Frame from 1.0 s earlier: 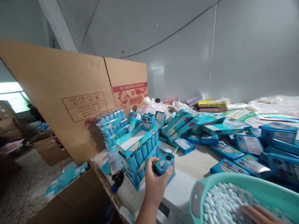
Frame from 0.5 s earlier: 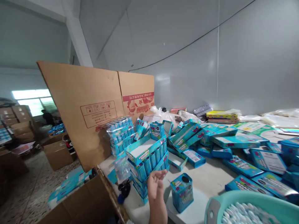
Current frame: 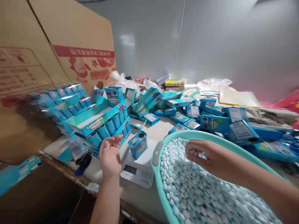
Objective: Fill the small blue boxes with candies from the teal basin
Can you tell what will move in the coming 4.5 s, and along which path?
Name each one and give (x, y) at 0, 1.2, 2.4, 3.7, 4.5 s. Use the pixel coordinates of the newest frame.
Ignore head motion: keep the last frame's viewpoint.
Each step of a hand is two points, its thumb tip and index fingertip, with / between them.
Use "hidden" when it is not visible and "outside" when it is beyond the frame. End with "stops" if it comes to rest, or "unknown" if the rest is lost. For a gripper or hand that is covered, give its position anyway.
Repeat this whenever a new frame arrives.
small blue candy box: (138, 145) (140, 138) (157, 137) (143, 140) (143, 141)
left hand: (107, 141)/(113, 140) (138, 143)/(138, 131) (146, 139)/(159, 137) (143, 140)/(139, 124) (125, 122)/(126, 121)
right hand: (185, 152)/(190, 159) (187, 150)/(190, 156) (188, 154)/(188, 157) (183, 173)/(181, 157) (187, 154)/(188, 158)

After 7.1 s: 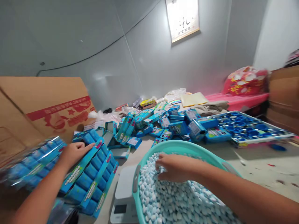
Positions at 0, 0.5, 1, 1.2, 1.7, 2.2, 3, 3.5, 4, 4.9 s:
small blue candy box: (80, 142) hidden hidden hidden hidden hidden hidden (87, 147) (87, 147) hidden
small blue candy box: hidden hidden hidden (154, 149) (157, 152) (142, 140) (153, 149) (157, 151) (161, 155) (162, 157)
handful of blue-white candies: hidden hidden hidden hidden hidden (167, 171) (171, 158) (173, 152) (165, 135) (166, 143)
right hand: (160, 180)/(158, 173) (162, 135)/(162, 133) (171, 137)/(158, 122) (167, 150)/(153, 134) (170, 202)/(162, 168) (167, 189)/(160, 168) (168, 168)/(165, 161) (162, 161)/(164, 155) (154, 134)/(160, 132) (157, 137)/(163, 137)

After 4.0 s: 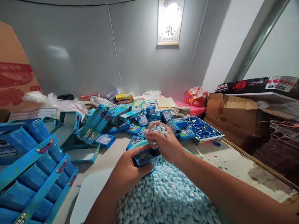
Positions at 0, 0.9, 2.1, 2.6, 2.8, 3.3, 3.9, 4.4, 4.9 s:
small blue candy box: (147, 156) (147, 157) (148, 157) (149, 157) (147, 157) (148, 158) (147, 156) (141, 157) (141, 156)
handful of blue-white candies: (158, 133) (156, 142) (154, 143) (155, 145) (156, 144) (155, 146) hidden hidden hidden
left hand: (155, 164)/(154, 145) (154, 159)/(152, 147) (156, 161)/(154, 149) (157, 160)/(154, 150) (157, 159)/(153, 148) (155, 159)/(152, 151) (155, 159)/(152, 151) (148, 151)/(143, 143) (148, 151)/(143, 143)
right hand: (145, 131)/(150, 128) (146, 135)/(152, 134) (150, 131)/(152, 139) (150, 132)/(150, 147) (152, 132)/(152, 144) (151, 135)/(153, 149) (151, 137)/(139, 141) (147, 137)/(144, 139) (146, 141)/(144, 141)

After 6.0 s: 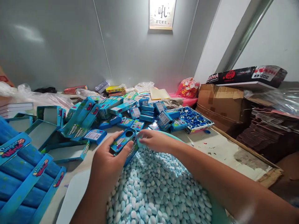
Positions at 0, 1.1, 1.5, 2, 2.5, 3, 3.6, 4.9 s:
small blue candy box: (125, 146) (126, 147) (127, 147) (127, 146) (134, 151) (141, 151) (139, 152) (146, 146)
handful of blue-white candies: hidden hidden (142, 163) (140, 162) (157, 135) (151, 129) (148, 136) (150, 126)
left hand: (132, 140)/(124, 133) (132, 140)/(124, 133) (134, 141)/(127, 134) (134, 140)/(126, 134) (141, 148)/(136, 137) (147, 156)/(145, 142) (146, 154)/(145, 142) (150, 146)/(148, 135)
right hand: (139, 140)/(137, 139) (134, 176)/(144, 165) (137, 184)/(133, 161) (138, 172)/(140, 170) (148, 126)/(153, 137) (147, 117)/(149, 127) (145, 123)/(145, 132) (149, 118)/(148, 126)

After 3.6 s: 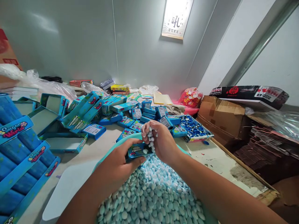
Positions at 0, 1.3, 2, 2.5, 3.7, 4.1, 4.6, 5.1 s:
small blue candy box: (139, 152) (145, 148) (144, 146) (144, 146) (141, 144) (141, 145) (141, 144) (141, 137)
handful of blue-white candies: (150, 137) (153, 127) hidden hidden hidden hidden hidden hidden
handful of blue-white candies: hidden hidden hidden hidden hidden hidden (136, 177) (142, 153)
left hand: (146, 155)/(145, 142) (149, 148)/(149, 137) (149, 146)/(149, 136) (149, 145)/(148, 136) (147, 143)/(144, 132) (147, 143)/(144, 132) (146, 143)/(144, 131) (146, 149)/(147, 134)
right hand: (149, 123)/(148, 132) (153, 120)/(151, 127) (147, 121)/(145, 128) (146, 123)/(151, 134) (135, 222)/(126, 185) (133, 222)/(132, 190) (131, 203)/(129, 182) (135, 161)/(134, 160)

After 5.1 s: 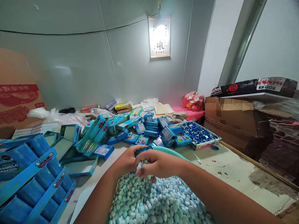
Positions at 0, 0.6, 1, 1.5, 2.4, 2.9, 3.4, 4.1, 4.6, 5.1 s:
small blue candy box: (144, 152) (147, 162) stops
handful of blue-white candies: (143, 167) (154, 142) (152, 143) (152, 142) (152, 144) (152, 145) (149, 147) (149, 147) hidden hidden
left hand: (149, 163)/(150, 148) (151, 162)/(152, 150) (153, 164)/(154, 151) (154, 164)/(154, 151) (153, 164)/(154, 151) (154, 164)/(155, 152) (153, 164)/(153, 155) (152, 163)/(152, 151) (152, 162)/(151, 152) (151, 161)/(150, 149)
right hand: (137, 175)/(137, 174) (149, 132)/(152, 138) (150, 132)/(152, 136) (150, 132)/(151, 135) (151, 136)/(150, 138) (151, 137)/(150, 138) (149, 139)/(149, 141) (148, 140)/(148, 144) (147, 138)/(147, 145) (147, 141)/(147, 147)

